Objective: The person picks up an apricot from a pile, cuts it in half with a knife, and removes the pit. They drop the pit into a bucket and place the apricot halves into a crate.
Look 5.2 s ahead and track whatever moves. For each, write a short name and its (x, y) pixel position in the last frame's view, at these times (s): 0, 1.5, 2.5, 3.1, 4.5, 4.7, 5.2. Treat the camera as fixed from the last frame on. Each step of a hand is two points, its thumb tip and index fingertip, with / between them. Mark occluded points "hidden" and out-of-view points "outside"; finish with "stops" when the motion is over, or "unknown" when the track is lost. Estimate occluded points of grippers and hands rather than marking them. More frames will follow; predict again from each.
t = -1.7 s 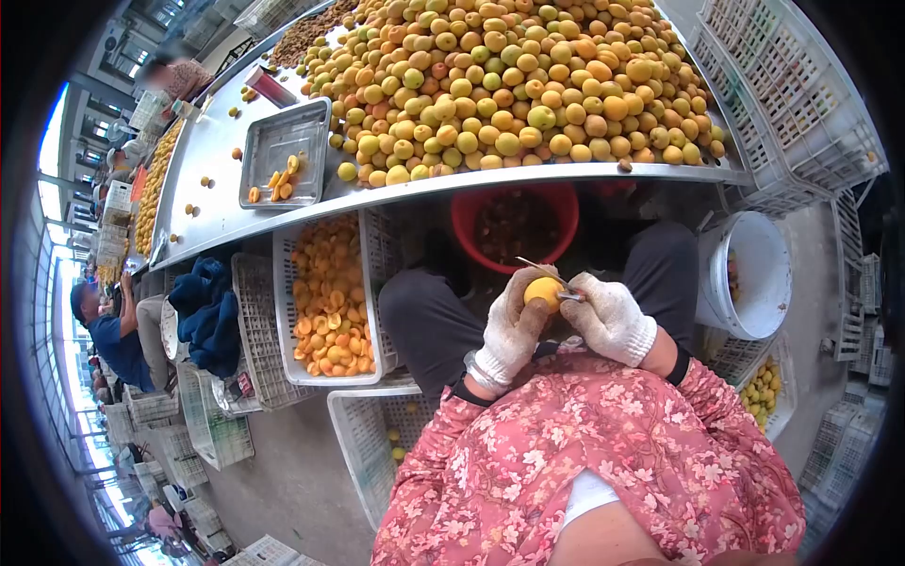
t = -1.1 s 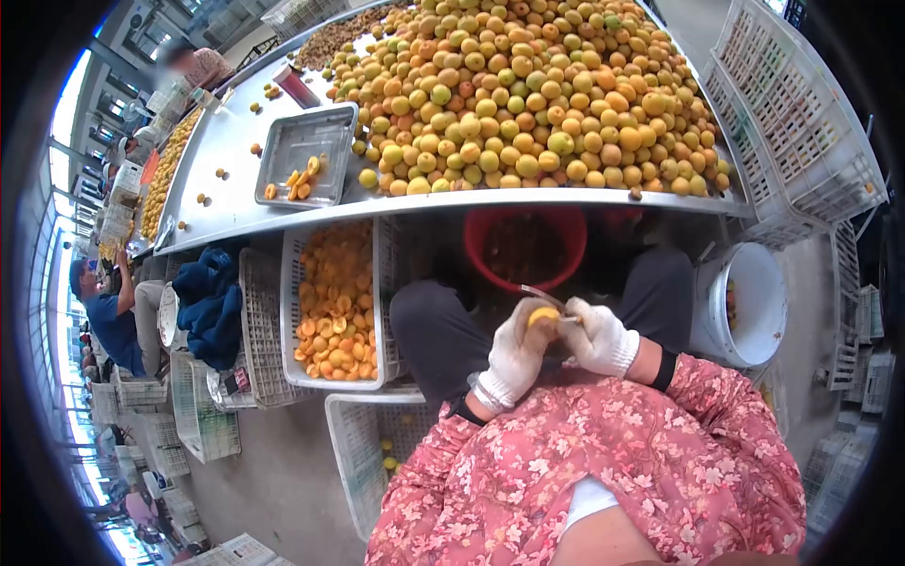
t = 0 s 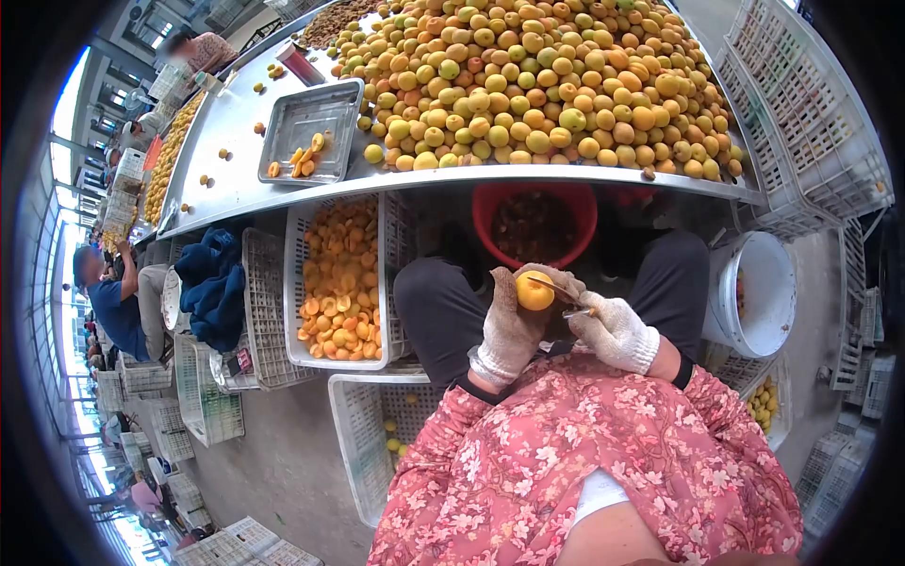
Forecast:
curved knife with red handle: (580, 306) (579, 289) (561, 281) (570, 296) hidden hidden (597, 321)
yellow apricot: (534, 290) (553, 267) (541, 258) (556, 286) (574, 309) stops
left hand: (492, 271)/(562, 280) (557, 271)/(553, 235) (511, 250)/(563, 255) (552, 273)/(556, 262) (579, 330)/(585, 287) (581, 328)/(587, 285) (577, 326)/(584, 279)
right hand: (572, 324)/(566, 312) (561, 302)/(568, 289) (549, 294)/(558, 290) (549, 320)/(548, 314) (572, 332)/(580, 292) stops

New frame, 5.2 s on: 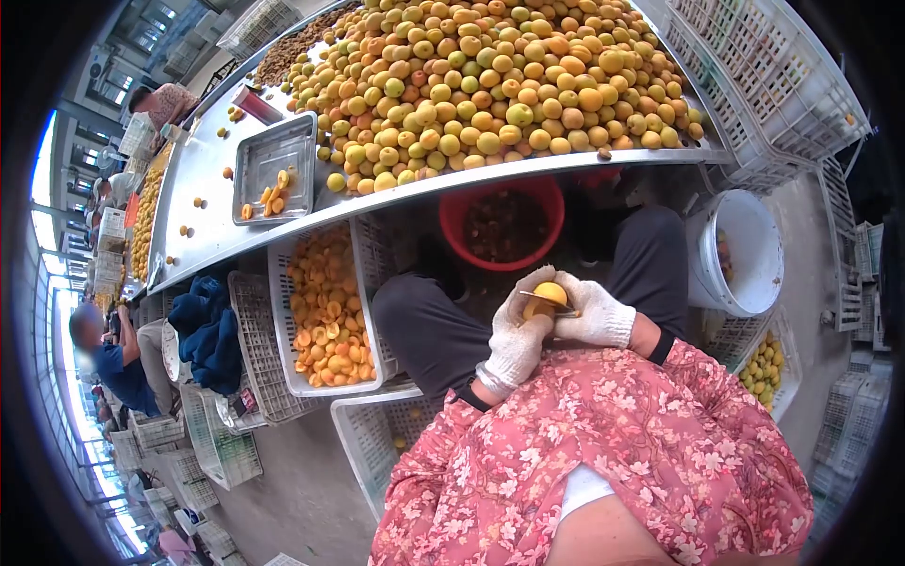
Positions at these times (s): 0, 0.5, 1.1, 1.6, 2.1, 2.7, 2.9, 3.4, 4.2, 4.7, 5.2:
curved knife with red handle: (568, 310) (570, 262) (569, 271) (614, 238) (610, 255) (595, 260) (601, 237) (604, 248) (559, 275) (527, 269) (562, 250)
yellow apricot: (547, 299) (535, 295) (528, 294) (531, 300) (539, 307) (545, 316) (548, 321) (556, 329) (538, 293) (522, 281) (317, 285)
left hand: (548, 318)/(547, 271) (540, 311)/(539, 281) (535, 304)/(526, 268) (546, 310)/(532, 276) (555, 318)/(539, 290) (570, 324)/(549, 292) (572, 331)/(552, 301) (576, 344)/(564, 313) (505, 250)/(548, 260) (496, 231)/(524, 237) (357, 274)/(332, 273)
right hand: (551, 327)/(541, 287) (549, 288)/(547, 279) (542, 279)/(538, 276) (579, 234)/(570, 240) (558, 253)/(554, 241) (547, 251)/(543, 254) (568, 229)/(561, 243) (589, 224)/(580, 247) (541, 294)/(540, 262) (531, 268)/(507, 246) (540, 275)/(543, 274)

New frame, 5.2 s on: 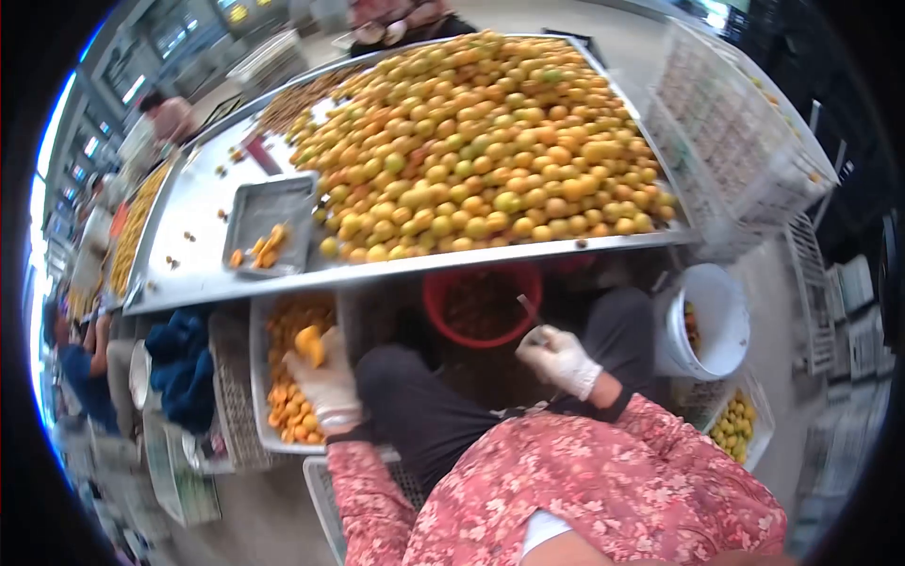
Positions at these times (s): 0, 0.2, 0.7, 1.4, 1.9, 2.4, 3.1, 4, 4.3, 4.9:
curved knife with red handle: (540, 330) (536, 365) (675, 224) (616, 236) (557, 249) (557, 307) (532, 354) (520, 361) (527, 363) (524, 368)
yellow apricot: hidden hidden hidden (594, 145) (538, 246) (493, 330) (503, 358) (494, 352) stops
left hand: (349, 339)/(324, 335) (300, 357)/(322, 340) (415, 303)/(425, 298) (461, 294)/(464, 290) (525, 252)/(528, 239) (461, 316)/(500, 310) (480, 344)/(502, 333) (461, 331)/(500, 331) (444, 333)/(496, 326) (455, 332)/(504, 325)
right hand: (519, 351)/(522, 351) (521, 387)/(522, 387) (658, 229)/(666, 223) (589, 160)/(595, 146) (540, 268)/(541, 227) (551, 309)/(536, 324) (524, 369)/(526, 361) (529, 352)/(530, 391) (520, 378)/(518, 379) (511, 382)/(511, 374)

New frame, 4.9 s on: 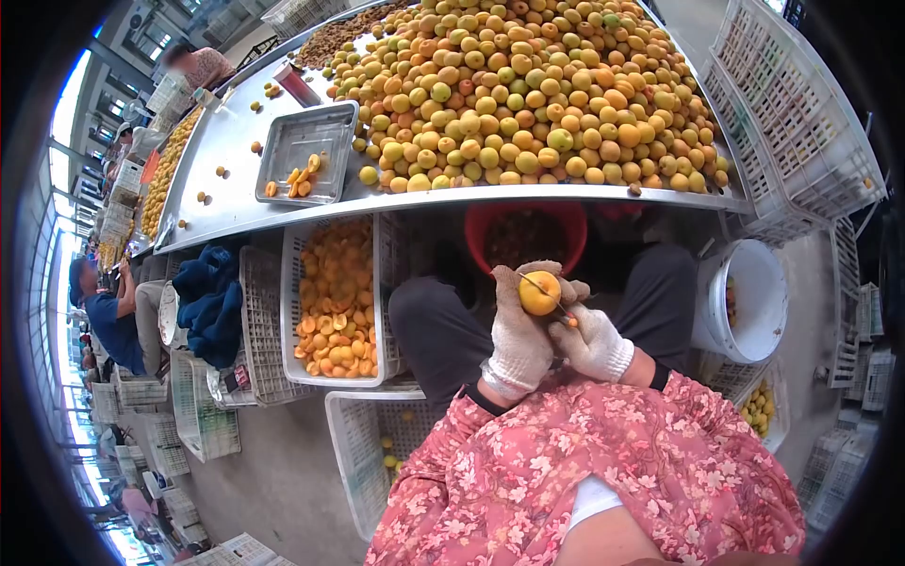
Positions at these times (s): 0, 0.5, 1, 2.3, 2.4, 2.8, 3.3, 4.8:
curved knife with red handle: (567, 316) (569, 309) (572, 303) (562, 299) hidden hidden hidden (586, 328)
yellow apricot: (539, 293) (548, 285) (548, 276) (542, 276) (540, 275) (510, 284) (506, 297) (557, 314)
left hand: (499, 267)/(553, 265) (521, 269)/(560, 258) (519, 270)/(559, 256) (509, 268)/(557, 266) (518, 269)/(547, 265) (527, 281)/(520, 264) (528, 293)/(520, 283) (551, 336)/(555, 297)
right hand: (552, 329)/(552, 320) (555, 320)/(557, 309) (559, 320)/(557, 303) (551, 312)/(547, 313) (557, 301)/(548, 296) (538, 300)/(532, 296) (536, 308)/(525, 310) (563, 337)/(555, 303)

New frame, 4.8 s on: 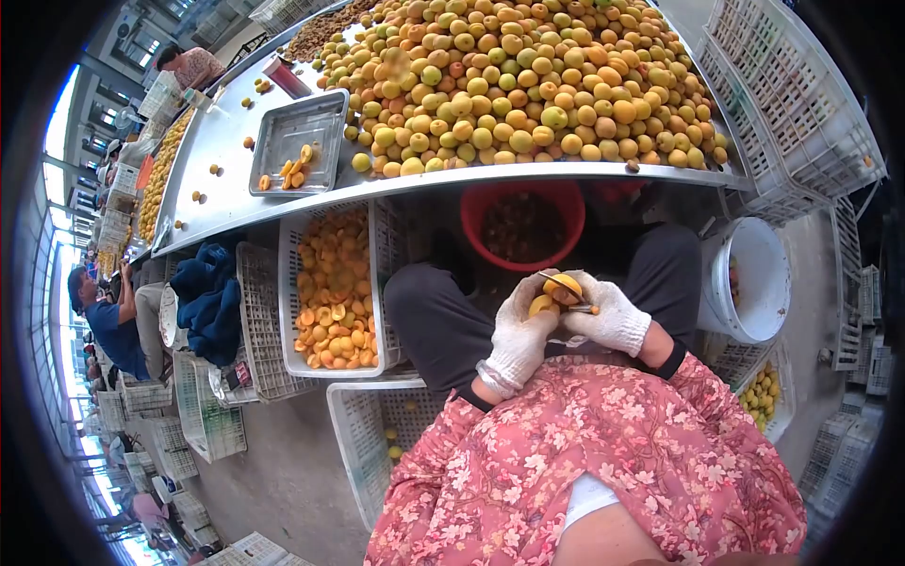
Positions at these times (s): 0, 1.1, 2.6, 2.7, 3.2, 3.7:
curved knife with red handle: (588, 307) (600, 293) (615, 231) (616, 231) (631, 256) (624, 242)
yellow apricot: (557, 293) (539, 309) (556, 321) (560, 325) (566, 328) (567, 331)
left hand: (551, 316)/(555, 275) (536, 300)/(540, 281) (576, 328)/(556, 294) (579, 337)/(561, 299) (588, 338)/(573, 304) (585, 344)/(576, 305)
right hand: (564, 317)/(555, 282) (579, 307)/(565, 305) (585, 224)/(575, 238) (593, 219)/(579, 236) (600, 251)/(590, 257) (602, 228)/(595, 246)

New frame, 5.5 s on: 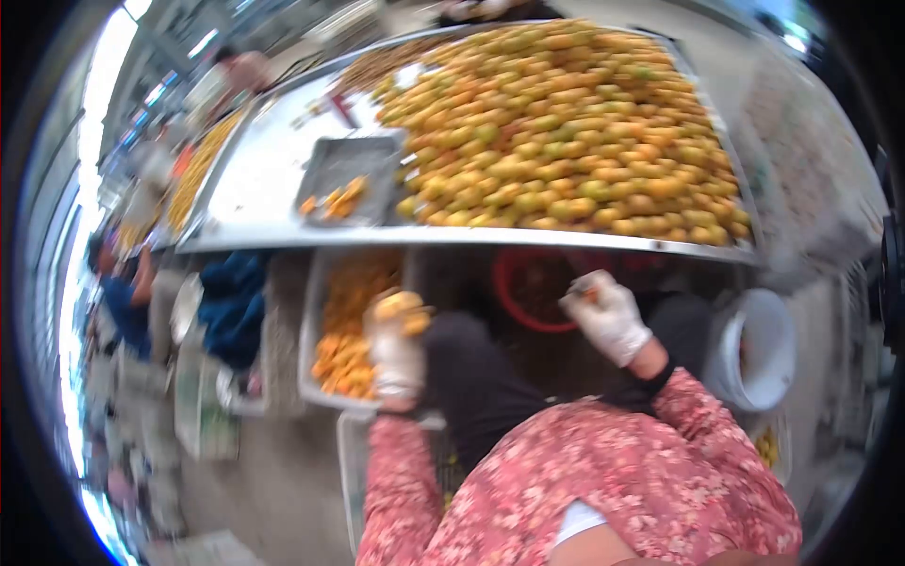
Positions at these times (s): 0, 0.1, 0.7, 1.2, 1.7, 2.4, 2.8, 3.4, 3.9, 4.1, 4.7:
curved knife with red handle: (588, 293) (596, 304) (758, 206) (652, 193) (657, 246) (613, 339) (626, 319) (618, 349) (617, 352) (616, 354) (597, 337)
yellow apricot: (402, 311) (360, 304) hidden hidden hidden hidden hidden hidden hidden hidden hidden
orange-yellow apricot: hidden hidden hidden (658, 181) (629, 248) (580, 331) (599, 336) (593, 340) (590, 348) (588, 351) (577, 343)
left hand: (402, 312)/(398, 299) (379, 310)/(363, 298) (500, 276)/(503, 271) (531, 277)/(531, 273) (617, 264)/(613, 243) (554, 309)/(592, 311) (588, 329)/(602, 319) (585, 340)/(592, 321) (589, 348)/(592, 328) (591, 353)/(592, 330) (584, 350)/(578, 320)
right hand: (566, 300)/(576, 290) (580, 319)/(589, 309) (744, 209)/(747, 205) (659, 197)/(660, 183) (630, 261)/(629, 239) (597, 351)/(612, 317) (610, 336)/(603, 331) (609, 361)/(610, 350) (607, 364)/(607, 354) (604, 367)/(605, 356) (597, 334)/(591, 365)

